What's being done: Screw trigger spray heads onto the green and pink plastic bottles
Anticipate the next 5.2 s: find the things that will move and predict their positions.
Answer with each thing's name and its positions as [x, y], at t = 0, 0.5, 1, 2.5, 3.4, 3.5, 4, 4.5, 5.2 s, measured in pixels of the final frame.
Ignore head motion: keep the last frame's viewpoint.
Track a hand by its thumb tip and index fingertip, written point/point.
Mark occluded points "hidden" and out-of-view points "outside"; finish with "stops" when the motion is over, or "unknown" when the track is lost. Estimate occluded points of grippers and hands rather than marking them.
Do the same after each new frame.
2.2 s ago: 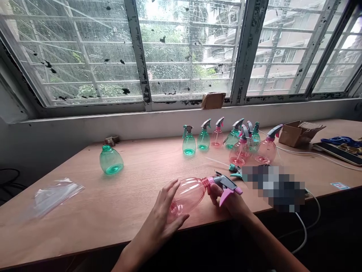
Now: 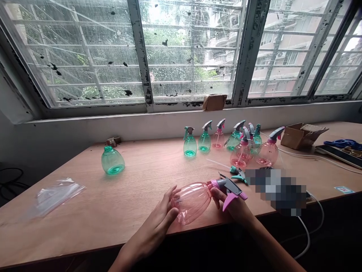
left hand: [178, 207]/[177, 185] [183, 214]/[176, 185] [183, 216]/[176, 185] [186, 221]/[175, 184] [175, 202]/[174, 183] [181, 210]/[175, 184] [181, 212]/[174, 183] [176, 206]/[173, 183] [185, 219]/[175, 183]

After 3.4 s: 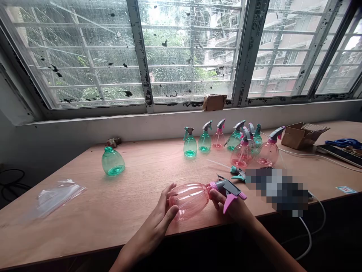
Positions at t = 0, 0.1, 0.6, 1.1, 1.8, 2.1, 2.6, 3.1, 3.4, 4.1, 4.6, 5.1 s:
left hand: [175, 203]/[174, 184] [181, 211]/[175, 185] [181, 213]/[174, 184] [176, 207]/[173, 184] [186, 220]/[175, 184] [184, 218]/[175, 185] [186, 223]/[176, 184] [185, 221]/[176, 185] [181, 214]/[177, 185] [180, 211]/[177, 185] [186, 223]/[178, 185] [187, 222]/[178, 186]

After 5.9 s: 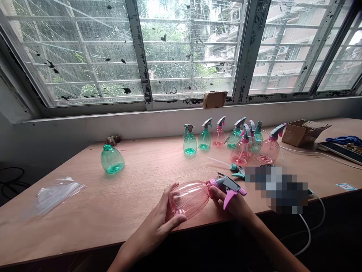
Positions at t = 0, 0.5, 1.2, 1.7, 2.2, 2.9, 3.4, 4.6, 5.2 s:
left hand: [183, 214]/[178, 183] [184, 216]/[177, 183] [187, 223]/[178, 184] [187, 223]/[179, 183] [184, 215]/[178, 184] [184, 215]/[178, 184] [184, 217]/[178, 184] [187, 223]/[177, 183] [187, 224]/[176, 182]

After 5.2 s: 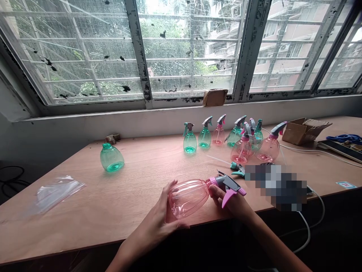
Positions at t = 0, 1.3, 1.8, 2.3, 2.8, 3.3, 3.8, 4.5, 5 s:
left hand: [186, 222]/[176, 180] [177, 204]/[176, 181] [181, 211]/[176, 182] [183, 215]/[176, 181] [186, 222]/[176, 181] [186, 219]/[175, 180] [185, 217]/[174, 179] [179, 205]/[175, 181] [184, 220]/[174, 180]

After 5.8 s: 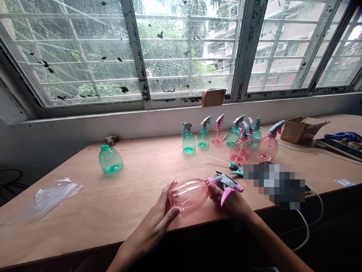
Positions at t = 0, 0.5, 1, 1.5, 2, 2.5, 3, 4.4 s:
left hand: [178, 207]/[174, 181] [183, 218]/[175, 181] [183, 216]/[175, 182] [179, 209]/[175, 182] [183, 218]/[175, 182] [184, 218]/[175, 182] [180, 209]/[176, 182] [184, 216]/[176, 183]

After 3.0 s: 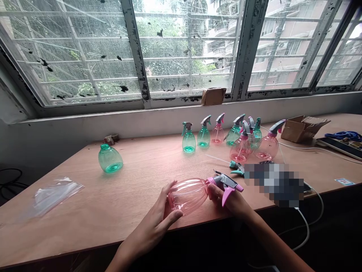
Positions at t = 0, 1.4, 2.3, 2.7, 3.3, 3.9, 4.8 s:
left hand: [180, 209]/[176, 182] [184, 216]/[176, 183] [180, 211]/[174, 182] stops

